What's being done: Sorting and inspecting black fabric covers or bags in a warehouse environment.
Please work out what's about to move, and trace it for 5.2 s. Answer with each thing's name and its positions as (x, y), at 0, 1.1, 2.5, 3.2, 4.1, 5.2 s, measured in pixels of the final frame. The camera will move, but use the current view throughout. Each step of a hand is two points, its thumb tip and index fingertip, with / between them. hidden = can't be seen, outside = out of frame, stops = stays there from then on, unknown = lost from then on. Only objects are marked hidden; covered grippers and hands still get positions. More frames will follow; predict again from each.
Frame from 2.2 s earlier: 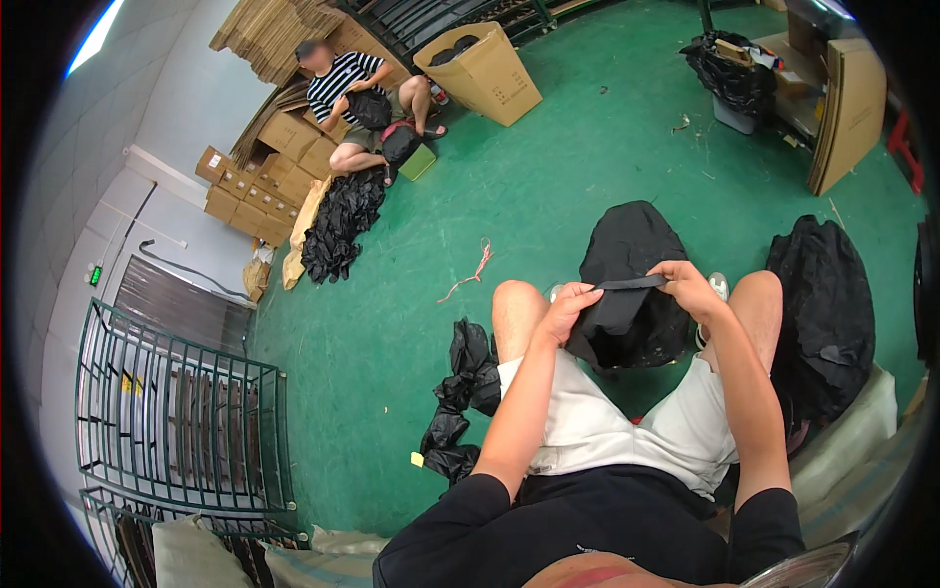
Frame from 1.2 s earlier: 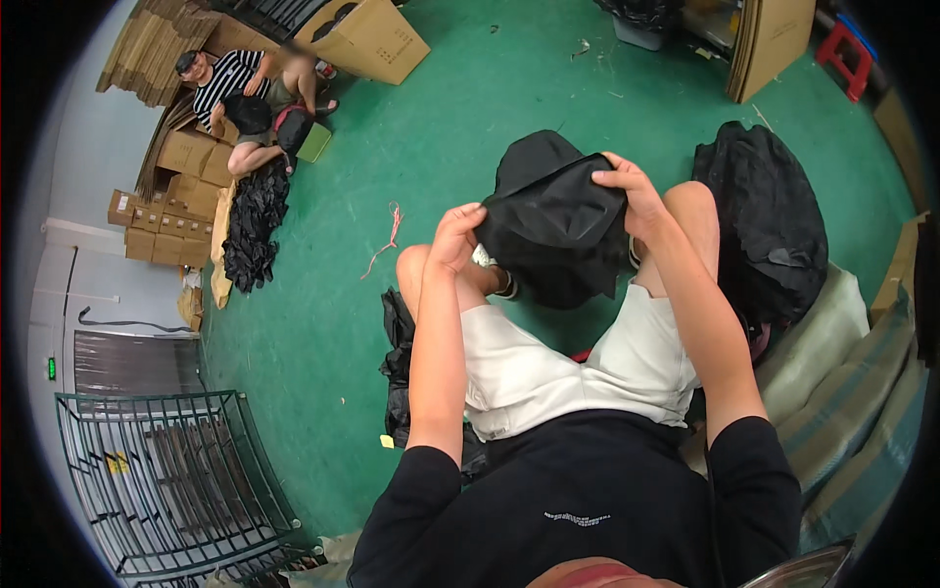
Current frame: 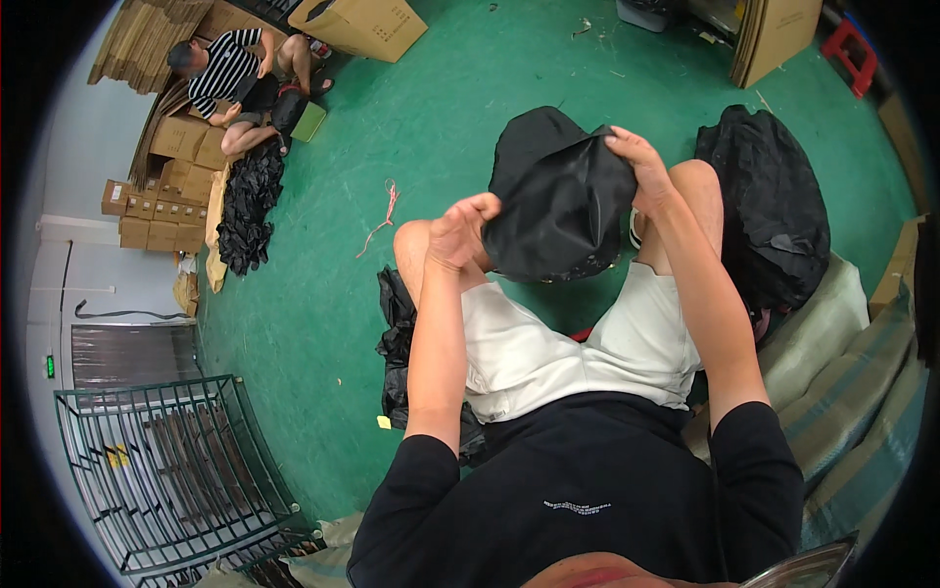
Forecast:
black fabric cover: (561, 206) (563, 216) (534, 185) (572, 203) (556, 198) (534, 142)
left hand: (454, 208)/(504, 199) (498, 199)/(510, 193) (437, 200)/(458, 177) (485, 198)/(513, 184) (507, 199)/(500, 181) (465, 118)/(477, 118)
right hand: (611, 137)/(593, 133) (584, 174)/(577, 170) (636, 155)/(599, 131) (617, 137)/(595, 138) (605, 139)/(589, 145) (571, 79)/(565, 80)

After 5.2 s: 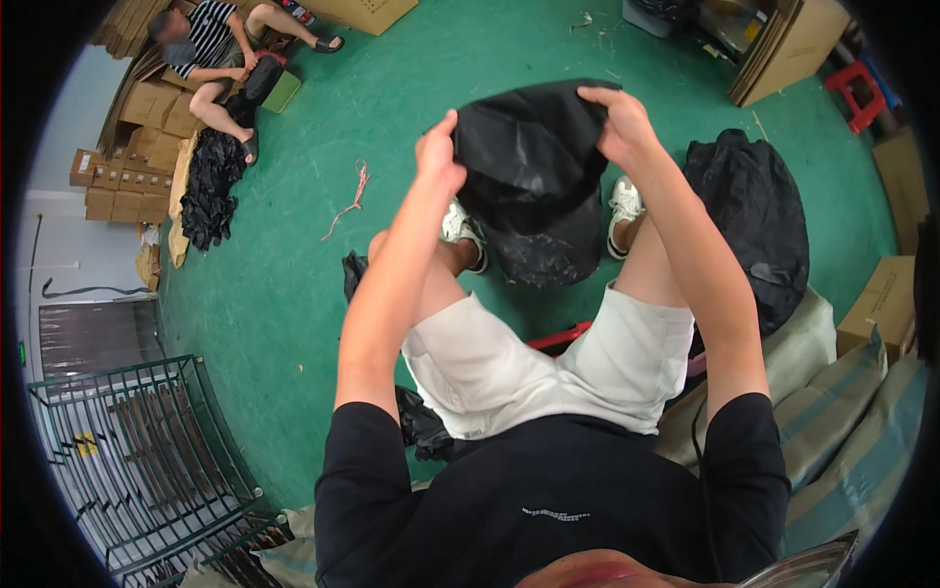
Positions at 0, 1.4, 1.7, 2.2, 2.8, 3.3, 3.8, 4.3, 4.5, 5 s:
black fabric cover: (529, 147) (541, 192) (541, 191) (543, 191) hidden hidden hidden hidden hidden hidden
black fabric cover: hidden hidden hidden hidden hidden (475, 411) (492, 403) (483, 409) (483, 410) (356, 291)
left hand: (455, 111)/(468, 111) (492, 222)/(495, 237) (507, 234)/(502, 250) (517, 248)/(490, 247) (365, 342)/(359, 344) (482, 412)/(476, 422) (473, 387)/(470, 392) (458, 383)/(452, 385) (453, 379)/(450, 380) (316, 265)/(311, 265)
right hand: (581, 87)/(573, 86) (596, 214)/(600, 225) (600, 217)/(605, 224) (617, 184)/(630, 181) (686, 187)/(698, 193) (682, 175)/(697, 181) (689, 182)/(706, 184) (681, 182)/(692, 183) (681, 187)/(691, 188) (645, 167)/(647, 169)

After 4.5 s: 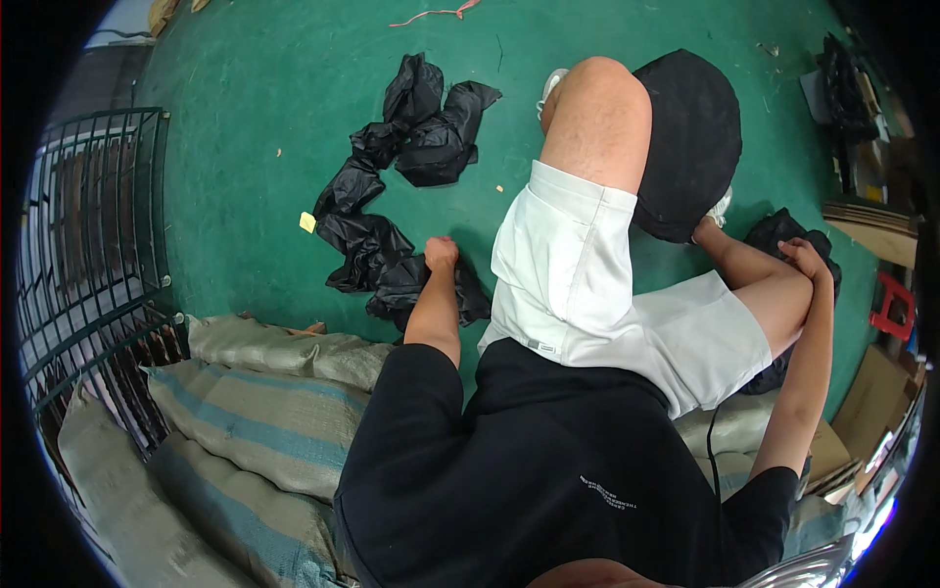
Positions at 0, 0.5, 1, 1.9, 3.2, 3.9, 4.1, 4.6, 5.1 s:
black fabric cover: (464, 288) (481, 89) (764, 76) (763, 67) (788, 67) (779, 83) (788, 75) (795, 83) (792, 104)
left hand: (452, 240)/(446, 239) (454, 26)/(447, 21) (775, 184)/(779, 183) (770, 41)/(773, 43) (758, 13)/(761, 16) (745, 20)/(718, 21) outside/(753, 9) (757, 26)/(762, 43) (779, 74)/(778, 86)
right hand: (779, 241)/(781, 247) (778, 207)/(774, 207) (782, 86)/(781, 61) (785, 90)/(781, 76) (825, 91)/(823, 82) (818, 109)/(814, 113) (826, 105)/(820, 107) (850, 110)/(838, 102) (830, 97)/(821, 95)

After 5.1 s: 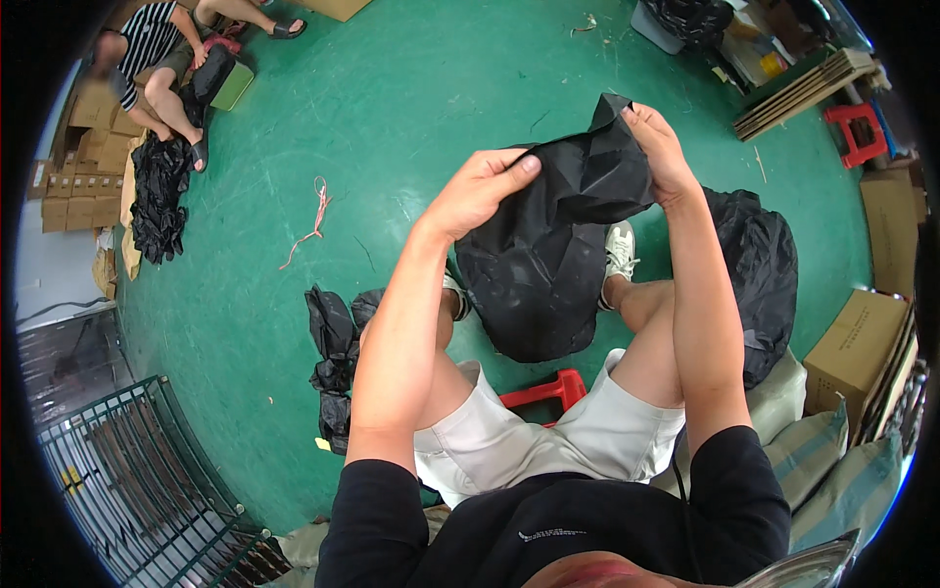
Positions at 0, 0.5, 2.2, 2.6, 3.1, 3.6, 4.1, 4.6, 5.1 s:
black fabric cover: (576, 179) (558, 177) (553, 142) (545, 134) (541, 146) (531, 86) (529, 209) (541, 234) (520, 223)
left hand: (536, 165)/(552, 167) (409, 123)/(460, 121) (445, 124)/(482, 114) (444, 125)/(474, 113) (462, 119)/(482, 117) (429, 80)/(443, 73) (462, 229)/(463, 237) (495, 263)/(479, 266) (467, 258)/(468, 270)
right hand: (620, 105)/(607, 120) (690, 175)/(638, 132) (662, 93)/(622, 87) (635, 99)/(600, 103) (600, 112)/(585, 113) (619, 65)/(604, 62) (580, 221)/(581, 228) (601, 242)/(599, 250) (585, 234)/(585, 244)

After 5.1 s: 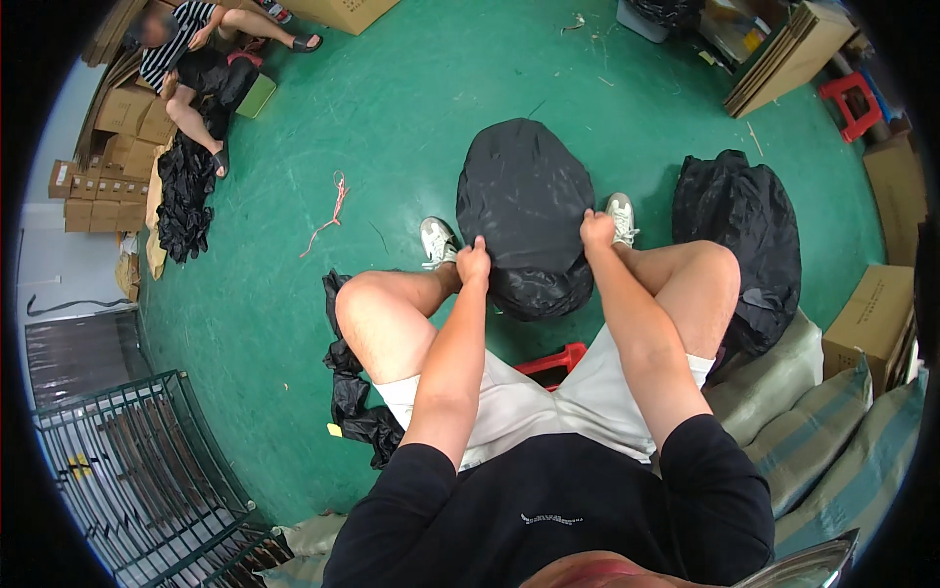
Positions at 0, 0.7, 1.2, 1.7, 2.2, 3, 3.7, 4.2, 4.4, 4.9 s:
black fabric cover: (524, 200) (532, 215) (536, 221) (527, 212) hidden hidden hidden hidden hidden hidden
stack of black fabric covers: (529, 228) (529, 228) (529, 228) (529, 228) (532, 197) (553, 211) (540, 208) (533, 213) (529, 208) (520, 137)
left hand: (476, 233)/(478, 246) (486, 262)/(486, 276) (522, 170)/(501, 148) (527, 186)/(495, 166) (501, 215)/(483, 236) (477, 206)/(474, 221) (484, 227)/(490, 234) (493, 263)/(504, 262) (485, 250)/(492, 253) (476, 91)/(475, 84)
right hand: (585, 208)/(587, 218) (591, 233)/(592, 244) (594, 240)/(602, 239) (556, 197)/(557, 178) (559, 202)/(597, 200) (550, 198)/(567, 212) (553, 192)/(569, 205) (546, 190)/(556, 196) (538, 191)/(548, 193) (569, 130)/(544, 123)

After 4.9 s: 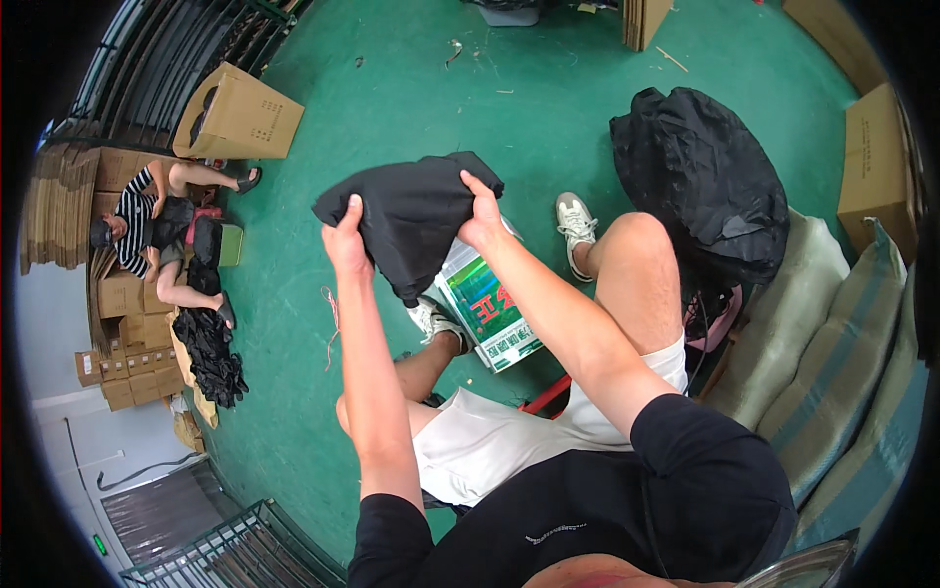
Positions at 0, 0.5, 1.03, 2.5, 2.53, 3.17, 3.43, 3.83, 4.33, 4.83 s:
stack of black fabric covers: (411, 218) (357, 265) (455, 319) (729, 178) (724, 175) (710, 189) (709, 198) (709, 198) (722, 181) (729, 184)
left hand: (357, 198)/(356, 190) (191, 298)/(191, 250) (234, 362)/(223, 319) (642, 157)/(650, 115) (629, 164)/(636, 121) (368, 380)/(357, 365) (430, 439)/(382, 420) (423, 440)/(384, 418) (435, 426)/(397, 398) (436, 408)/(399, 383)
right hand: (466, 173)/(444, 178) (496, 186)/(452, 196) (663, 254)/(630, 237) (801, 218)/(823, 219) (791, 206)/(817, 201) (747, 212)/(769, 189) (672, 184)/(676, 162) (663, 174)/(666, 160) (725, 174)/(752, 154) (728, 178)/(748, 163)

